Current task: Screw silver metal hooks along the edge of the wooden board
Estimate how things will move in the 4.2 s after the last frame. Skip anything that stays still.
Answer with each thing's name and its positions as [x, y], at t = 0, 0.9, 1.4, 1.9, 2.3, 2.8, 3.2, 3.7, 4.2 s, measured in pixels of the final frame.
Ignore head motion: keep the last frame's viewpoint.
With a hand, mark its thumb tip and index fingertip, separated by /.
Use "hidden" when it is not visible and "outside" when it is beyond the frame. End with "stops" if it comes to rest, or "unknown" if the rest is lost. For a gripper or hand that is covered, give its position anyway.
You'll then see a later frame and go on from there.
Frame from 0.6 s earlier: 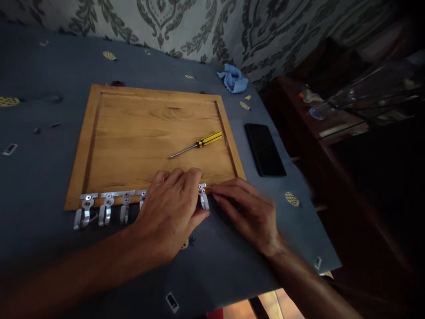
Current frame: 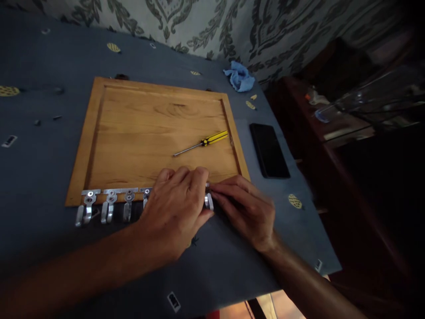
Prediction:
left hand: [204, 205]/[206, 185] [203, 205]/[207, 188] [203, 205]/[206, 185] [200, 205]/[209, 181] [201, 205]/[208, 182] [203, 206]/[207, 181] [203, 206]/[208, 177] [204, 205]/[207, 181] [202, 205]/[207, 182]
right hand: [214, 194]/[205, 188] [212, 195]/[199, 188] [219, 202]/[213, 195] [214, 204]/[213, 216] [212, 205]/[213, 218] [210, 206]/[213, 217] [216, 201]/[217, 212] [212, 195]/[199, 187] [219, 199]/[217, 193]

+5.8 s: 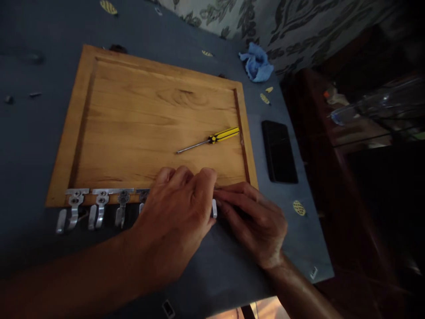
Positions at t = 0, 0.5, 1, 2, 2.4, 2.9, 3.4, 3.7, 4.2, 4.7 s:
yellow and black screwdriver: [212, 139] [212, 139] [212, 139] [212, 139] [212, 139] [212, 139] [212, 139] [215, 139] hidden [321, 209]
left hand: [204, 206]/[214, 194] [205, 207]/[212, 194] [206, 209]/[213, 193] [206, 209]/[213, 192] [205, 210]/[212, 192] [203, 210]/[211, 190] [203, 210]/[210, 189] [203, 210]/[210, 189] [205, 210]/[210, 186] [204, 211]/[210, 184]
right hand: [219, 200]/[208, 193] [221, 203]/[206, 194] [218, 202]/[205, 196] [213, 203]/[209, 192] [216, 204]/[209, 196] [215, 204]/[209, 196] [239, 158]/[228, 142] [225, 143]/[215, 133] unknown

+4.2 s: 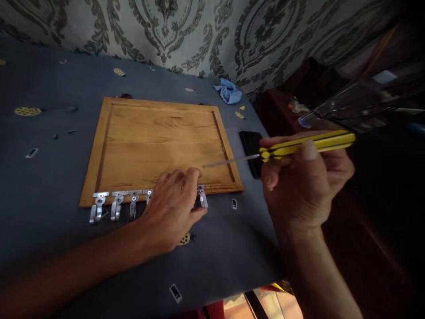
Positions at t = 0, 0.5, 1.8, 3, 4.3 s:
yellow and black screwdriver: [272, 153] [249, 174] [236, 183] [237, 190] [234, 196]
right hand: [295, 138]/[281, 148] [265, 168]/[259, 164] [238, 185]/[235, 177] [246, 197]/[248, 174] [238, 201]/[229, 189]

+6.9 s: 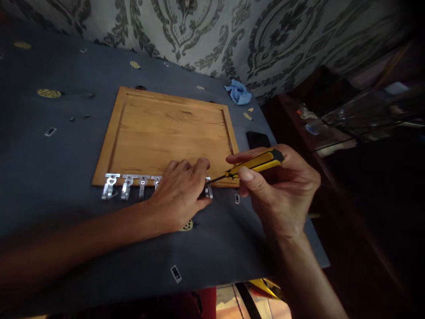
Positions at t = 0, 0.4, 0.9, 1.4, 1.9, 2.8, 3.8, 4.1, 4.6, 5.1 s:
yellow and black screwdriver: [239, 170] [242, 173] [245, 173] [244, 173] [246, 176] [242, 176] [248, 171] [243, 172] [241, 173] [255, 174]
right hand: [233, 168]/[242, 166] [247, 173]/[246, 159] [245, 173]/[249, 166] [247, 175]/[247, 161] [243, 180]/[246, 168] [241, 181]/[242, 167] [253, 165]/[248, 172] [242, 166]/[245, 166] [228, 171]/[240, 172] [254, 165]/[254, 176]

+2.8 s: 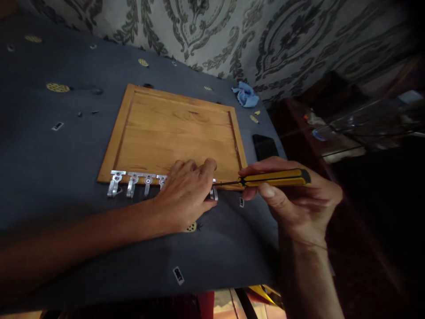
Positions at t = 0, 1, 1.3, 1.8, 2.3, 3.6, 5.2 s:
yellow and black screwdriver: [254, 180] [259, 175] [254, 175] [251, 176] [266, 178] [255, 176] [263, 178]
right hand: [253, 185]/[254, 170] [265, 169]/[259, 175] [254, 169]/[256, 169] [237, 174]/[250, 175] [266, 168]/[264, 180] [245, 174]/[246, 176] [257, 177]/[252, 177]

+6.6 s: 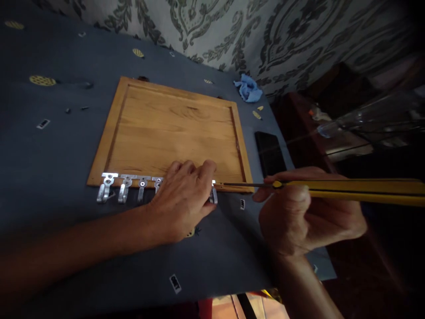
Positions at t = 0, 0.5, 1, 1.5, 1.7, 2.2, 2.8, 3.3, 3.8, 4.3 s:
yellow and black screwdriver: [296, 186] [266, 181] [265, 184] [260, 186] [262, 186] [260, 186] [260, 185] [262, 186] [270, 184] [265, 179]
left hand: [210, 202]/[212, 181] [210, 204]/[214, 176] [208, 202]/[213, 171] [202, 212]/[211, 176] [200, 208]/[208, 171] [202, 204]/[208, 171] [212, 204]/[217, 171] [213, 205]/[217, 172] [216, 208]/[217, 172] [214, 202]/[216, 175]
right hand: [237, 200]/[241, 188] [249, 180]/[250, 177] [249, 183]/[249, 179] [242, 186]/[243, 187] [242, 187]/[244, 187] [240, 185]/[241, 186] [240, 185]/[242, 185] [242, 185]/[245, 185] [254, 180]/[255, 181] [252, 176]/[250, 175]

